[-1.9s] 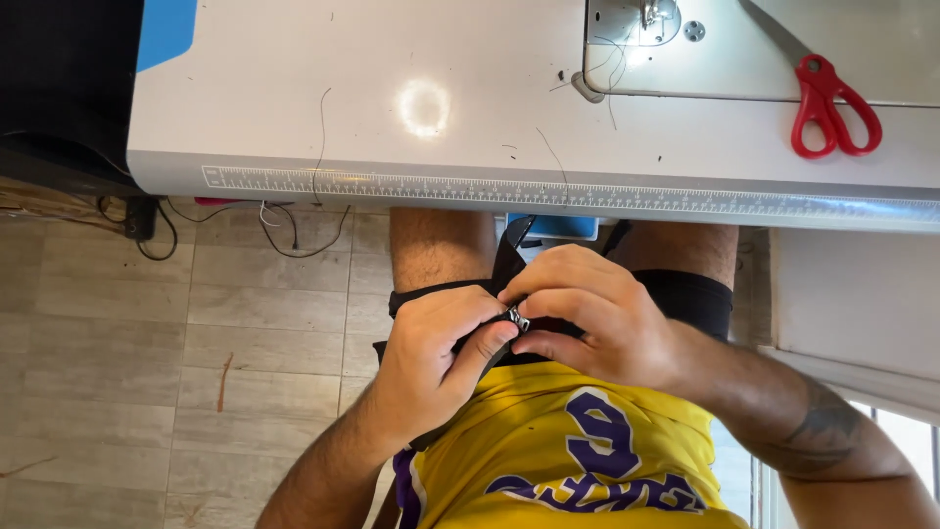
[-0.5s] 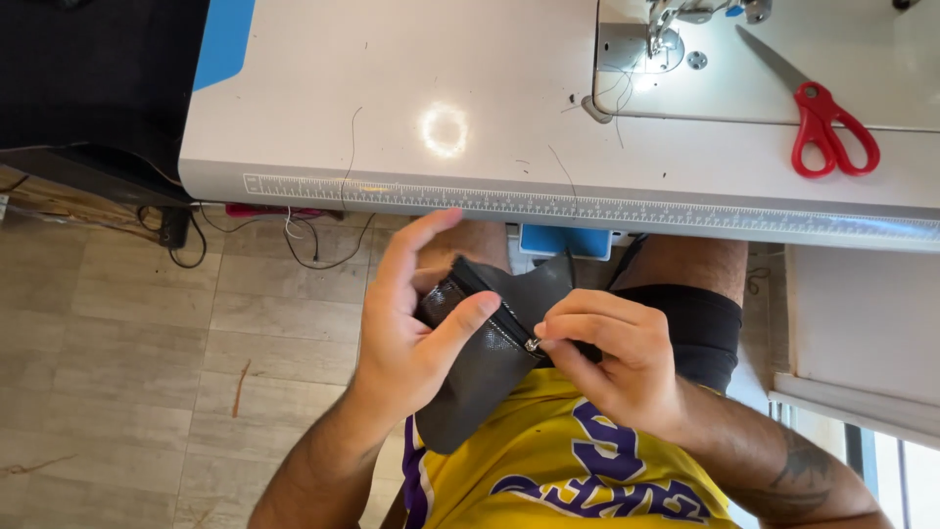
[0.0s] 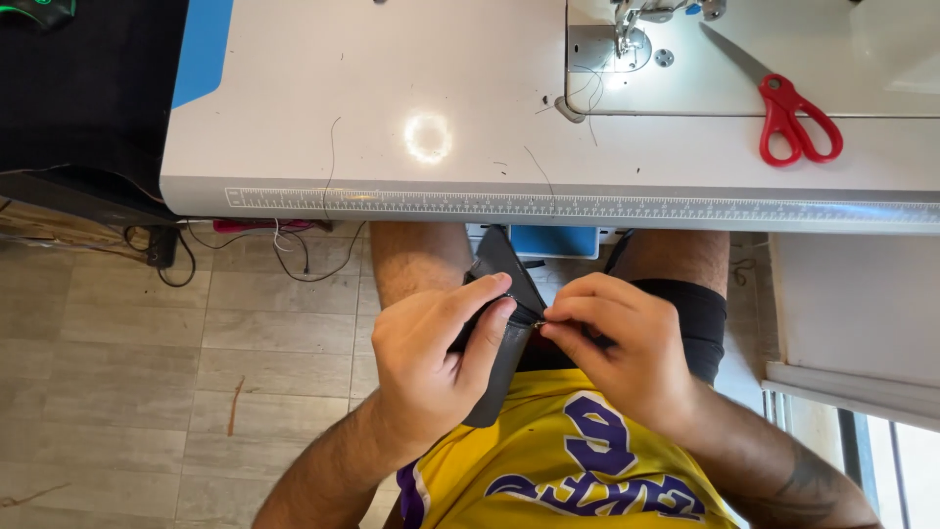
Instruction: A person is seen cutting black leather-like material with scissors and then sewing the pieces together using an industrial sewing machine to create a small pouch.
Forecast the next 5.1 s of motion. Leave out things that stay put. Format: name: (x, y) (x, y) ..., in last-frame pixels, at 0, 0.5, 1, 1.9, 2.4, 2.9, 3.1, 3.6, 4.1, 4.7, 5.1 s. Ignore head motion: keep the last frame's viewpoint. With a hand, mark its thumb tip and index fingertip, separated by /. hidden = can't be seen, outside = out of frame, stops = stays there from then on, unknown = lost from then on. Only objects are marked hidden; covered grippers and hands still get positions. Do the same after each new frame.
black leather zippered pouch: (502, 320) (508, 324) (534, 297) (555, 336) (578, 318) (540, 280) (526, 267) (520, 264) (417, 407) (457, 411) (465, 426)
small metal zipper slider: (539, 323) (556, 306) (615, 252) hidden hidden hidden hidden hidden hidden hidden hidden
left hand: (503, 301)/(504, 283) (501, 305)/(505, 295) (411, 363)/(481, 235) (594, 373)/(591, 217) (534, 378)/(567, 268) (449, 251)/(441, 213) (425, 227)/(418, 197) (409, 225)/(400, 182) (454, 373)/(513, 296) (495, 366)/(506, 338) (512, 376)/(501, 372)
right hand: (544, 325)/(551, 320) (565, 300)/(578, 299) (626, 241)/(649, 243) (692, 162)/(677, 163) (640, 262)/(652, 273) (686, 206)/(672, 218) (689, 207)/(660, 191) (703, 223)/(671, 190) (537, 338)/(522, 313) (514, 357)/(520, 359) (511, 366)/(512, 370)

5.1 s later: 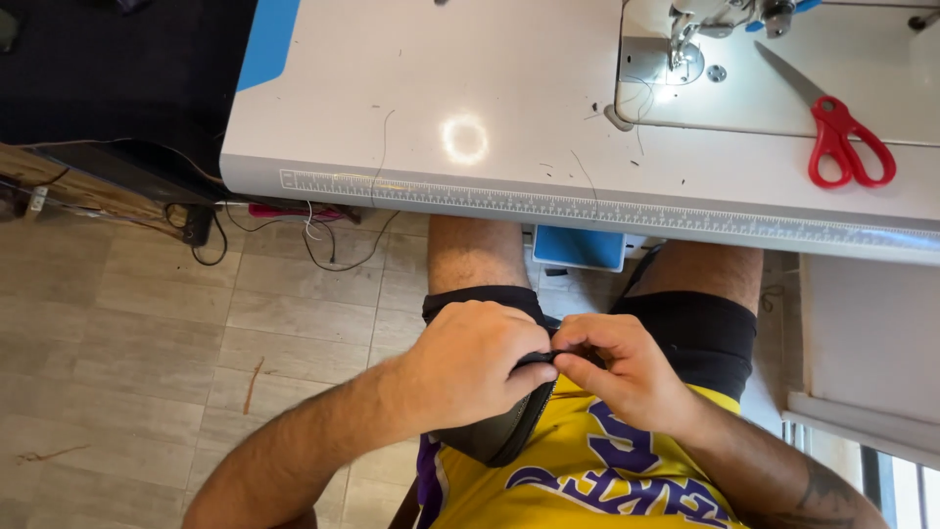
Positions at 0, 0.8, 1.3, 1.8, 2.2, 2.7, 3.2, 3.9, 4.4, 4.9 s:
black leather zippered pouch: (502, 411) (505, 403) (485, 388) (458, 391) (469, 376) (466, 378) (468, 380) (497, 401) (555, 394) (540, 379)
small metal zipper slider: hidden hidden hidden hidden (579, 290) (567, 300) (562, 304) (580, 326) (616, 333) (589, 301)
left hand: (551, 368)/(540, 363) (558, 349)/(559, 346) (539, 348)/(544, 343) (542, 336)/(535, 324) (553, 306)/(549, 301) (550, 308)/(552, 304) (551, 310)/(554, 306) (576, 335)/(568, 332) (608, 342)/(601, 334) (576, 304)/(588, 304)
right hand: (552, 358)/(552, 361) (617, 290)/(612, 295) (597, 305)/(592, 297) (591, 324)/(589, 307) (583, 298)/(574, 278) (576, 298)/(565, 289) (566, 301)/(556, 296) (577, 334)/(583, 316) (617, 342)/(621, 327) (589, 308)/(593, 292)

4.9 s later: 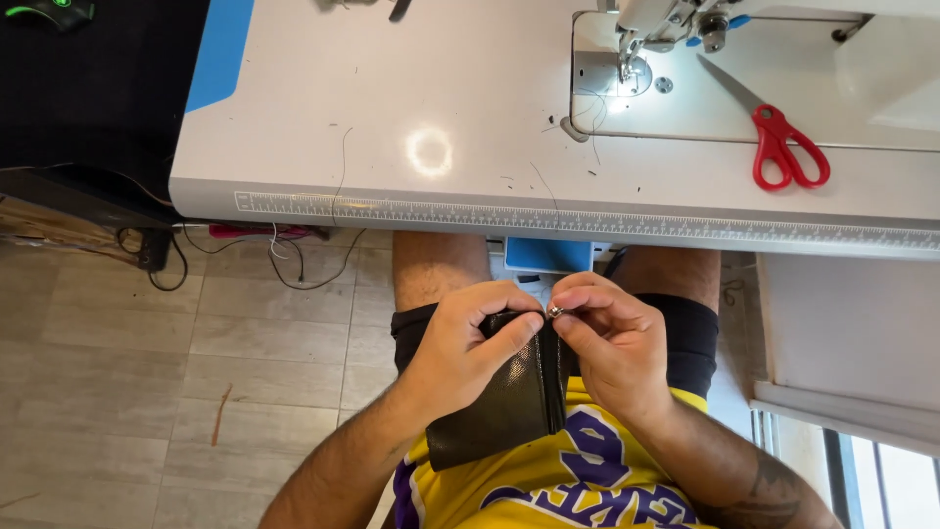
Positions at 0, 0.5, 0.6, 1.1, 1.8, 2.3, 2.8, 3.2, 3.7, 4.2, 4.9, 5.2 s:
small metal zipper slider: (554, 310) (538, 320) (535, 323) (526, 329) (527, 334) (527, 332) (527, 329) (521, 330) (512, 340) stops
left hand: (539, 315)/(551, 315) (527, 328)/(527, 332) (525, 330)/(522, 334) (518, 333)/(513, 337) (519, 340)/(522, 340) (516, 340)/(504, 318) (516, 337)/(501, 322) (518, 341)/(504, 326) (516, 350)/(496, 336) (508, 352)/(496, 335) (511, 354)/(491, 348) (512, 349)/(489, 349)
right hand: (554, 317)/(557, 301) (539, 328)/(538, 310) (536, 330)/(533, 314) (529, 330)/(521, 317) (534, 330)/(525, 332) (535, 327)/(528, 326) (532, 325)/(526, 322) (529, 323)/(519, 323) (518, 326)/(509, 335) (521, 323)/(509, 336) (518, 331)/(507, 341) (519, 332)/(510, 344)

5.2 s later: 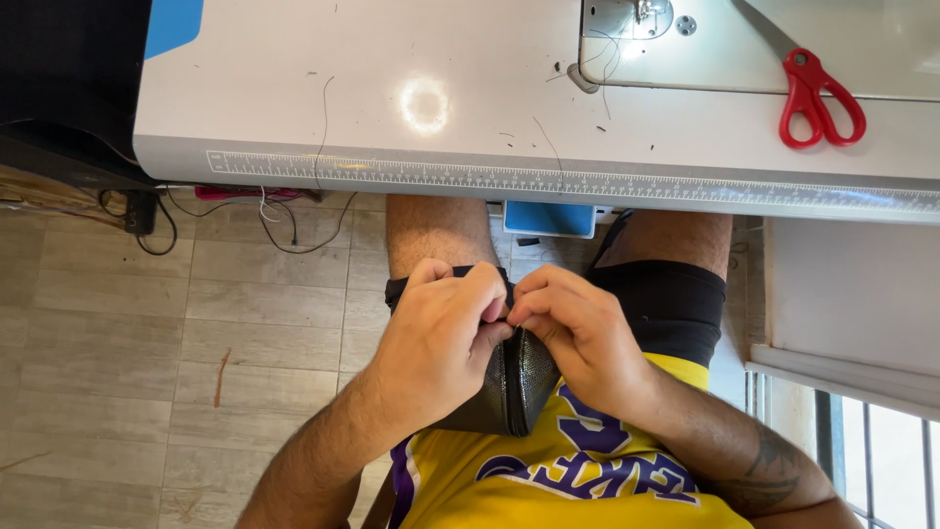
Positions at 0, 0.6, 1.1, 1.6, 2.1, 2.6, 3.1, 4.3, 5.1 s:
black leather zippered pouch: (496, 385) (497, 383) (499, 383) (496, 382) (494, 380) (492, 383) (465, 363) hidden (372, 76)
small metal zipper slider: (510, 322) (518, 324) (520, 314) (525, 321) (527, 310) (531, 326) (502, 352) hidden (374, 23)
left hand: (512, 325)/(487, 326) (527, 345)/(497, 313) (525, 332)/(490, 314) (529, 335)/(482, 319) (525, 334)/(489, 312) (528, 328)/(503, 310) (502, 277)/(479, 260) unknown
right hand: (520, 308)/(510, 320) (522, 311)/(516, 319) (522, 310)/(523, 309) (527, 318)/(529, 318) (529, 318)/(531, 319) (526, 332)/(531, 330) (503, 361)/(506, 356) (596, 310)/(593, 281) (460, 181)/(475, 106)

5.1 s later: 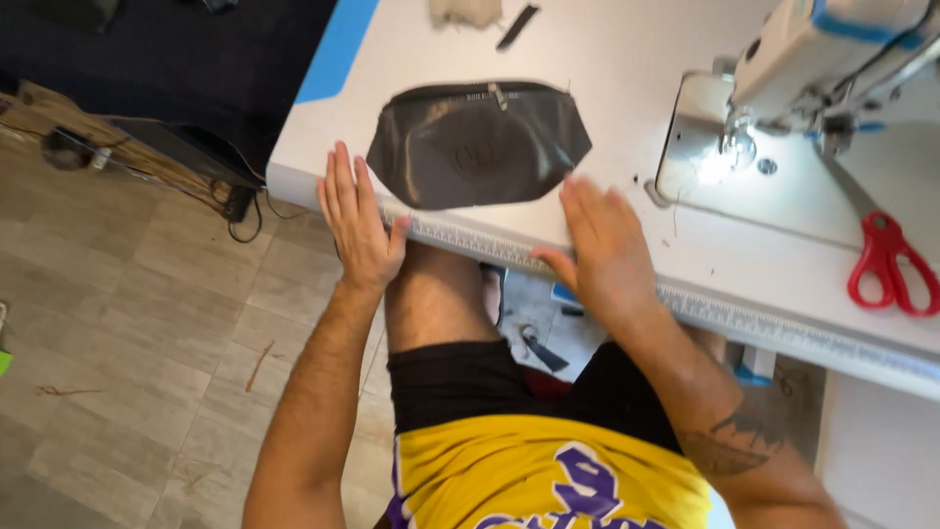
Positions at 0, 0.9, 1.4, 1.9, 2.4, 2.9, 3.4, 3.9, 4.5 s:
left hand: (414, 224)/(364, 155) (392, 208)/(380, 162) (296, 368)/(296, 351) outside outside unknown

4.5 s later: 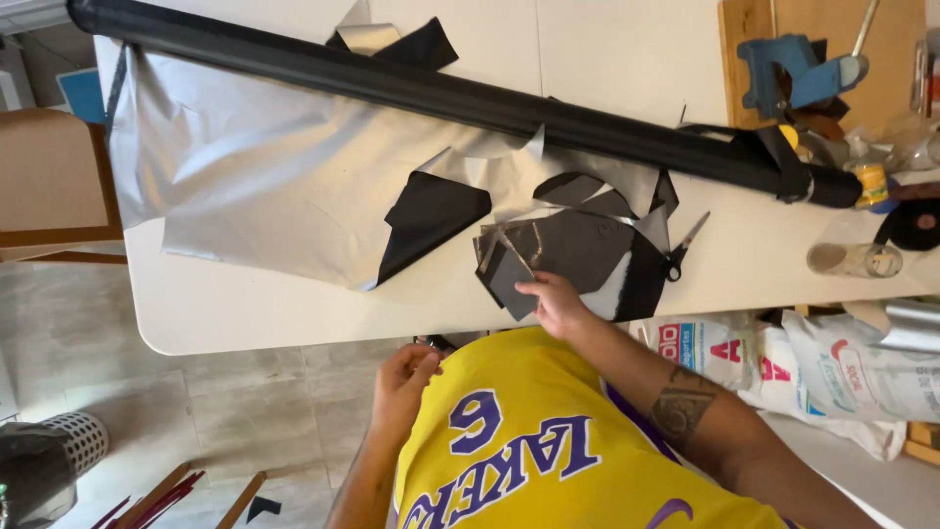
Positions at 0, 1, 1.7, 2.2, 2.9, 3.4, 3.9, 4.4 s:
small black leather piece: (507, 272) (398, 267) (385, 293) (349, 277) outside outside outside outside
small black leather piece: (517, 273) (452, 300) (452, 268) (462, 229) (235, 450) outside outside outside
left hand: (433, 355)/(439, 352) (377, 287)/(374, 286) (367, 313)/(363, 309) (341, 297)/(337, 301) outside outside outside outside
right hand: (518, 281)/(517, 273) (444, 319)/(453, 305) (450, 273)/(454, 264) (452, 230)/(459, 220) (223, 455)/(222, 455) outside outside outside

